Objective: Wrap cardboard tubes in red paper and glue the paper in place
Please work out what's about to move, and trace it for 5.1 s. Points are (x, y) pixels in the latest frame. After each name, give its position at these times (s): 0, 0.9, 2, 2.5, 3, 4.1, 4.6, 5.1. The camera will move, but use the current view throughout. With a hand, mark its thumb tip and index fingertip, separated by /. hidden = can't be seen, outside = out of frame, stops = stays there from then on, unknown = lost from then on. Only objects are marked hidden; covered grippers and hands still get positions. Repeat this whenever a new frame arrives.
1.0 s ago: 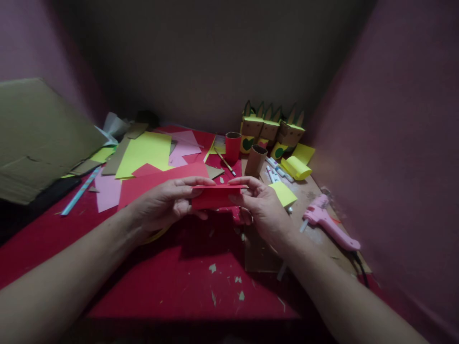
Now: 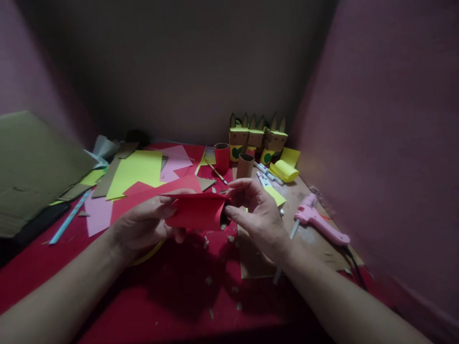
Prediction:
red paper strip: (197, 211) (203, 219) (209, 218) (209, 214) (208, 213) (213, 206) stops
left hand: (180, 206)/(193, 194) (187, 207)/(206, 203) (198, 213)/(208, 204) (198, 213)/(207, 201) (199, 217)/(207, 201) (176, 203)/(181, 191) unknown
right hand: (223, 209)/(231, 190) (231, 208)/(220, 211) (231, 210)/(221, 201) (227, 210)/(220, 200) (222, 206)/(218, 198) (228, 203)/(229, 193) (228, 204)/(234, 196) (229, 202)/(231, 194)

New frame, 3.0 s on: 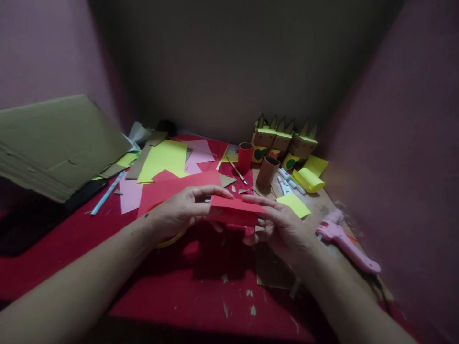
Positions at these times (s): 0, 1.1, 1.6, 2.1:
left hand: (224, 213)/(233, 199) (204, 196)/(206, 185) unknown
right hand: (250, 208)/(243, 198) (254, 205)/(255, 195) (253, 206)/(260, 199) (255, 204)/(256, 196)

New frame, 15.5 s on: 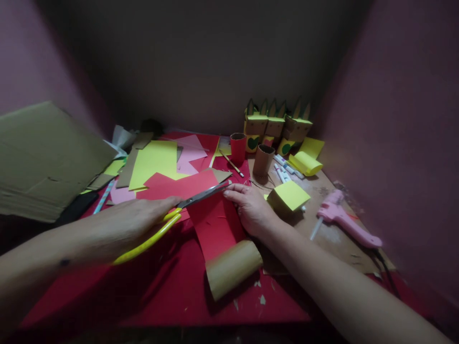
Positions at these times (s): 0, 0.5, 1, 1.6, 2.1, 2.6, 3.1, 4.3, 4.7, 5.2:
red paper strip: (217, 222) (217, 222) (218, 216) (219, 214) (227, 203) (207, 172) (214, 167) (224, 191) (227, 213) (226, 210)
brown cardboard tube: (234, 269) (234, 269) (234, 269) (221, 262) (229, 252) (221, 224) (221, 211) (220, 207) hidden hidden
scissors with red and yellow handles: hidden (171, 212) (158, 206) (139, 198) stops
right hand: (221, 193)/(224, 192) (219, 192)/(224, 193) (226, 184)/(230, 184) (241, 298)/(215, 255) (240, 262)/(226, 236) (232, 232)/(230, 190) (227, 220)/(229, 184) (222, 212)/(223, 197) (229, 208)/(226, 197) (228, 212)/(226, 195)

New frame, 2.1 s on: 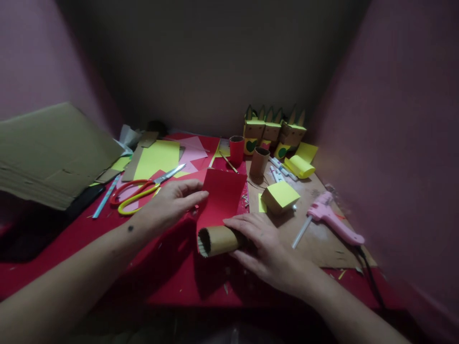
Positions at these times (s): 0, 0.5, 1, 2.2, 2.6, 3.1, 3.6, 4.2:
red paper strip: (222, 198) (205, 169) (211, 164) (219, 187) (222, 207) stops
brown cardboard tube: (221, 240) (214, 214) (215, 203) (216, 201) hidden hidden hidden hidden
left hand: (214, 196)/(203, 203) (214, 207)/(218, 187) (213, 190)/(221, 181) (209, 188)/(218, 189) (216, 205)/(221, 190) (216, 204)/(221, 189) (216, 205)/(220, 197) (218, 206)/(217, 190)
right hand: (231, 251)/(219, 226) (225, 224)/(224, 186) (220, 210)/(225, 181) (217, 205)/(219, 193) (223, 201)/(221, 192) (222, 205)/(222, 190) (222, 206)/(224, 193) (224, 206)/(226, 197)

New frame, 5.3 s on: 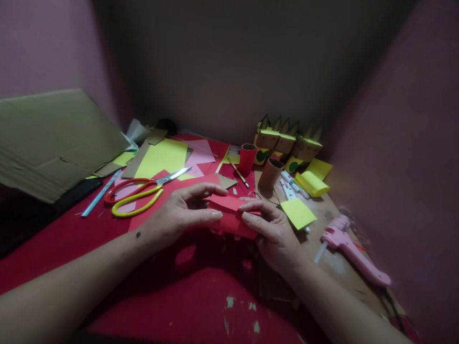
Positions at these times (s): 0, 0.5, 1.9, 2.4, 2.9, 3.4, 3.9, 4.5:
pink hot glue gun: (348, 247) (348, 247) hidden (276, 239) (253, 236) (259, 232) (263, 232) (263, 230)
left hand: (225, 215)/(225, 197) (223, 212)/(224, 197) (226, 207)/(220, 173) (226, 215)/(227, 179) (226, 218)/(228, 182) stops

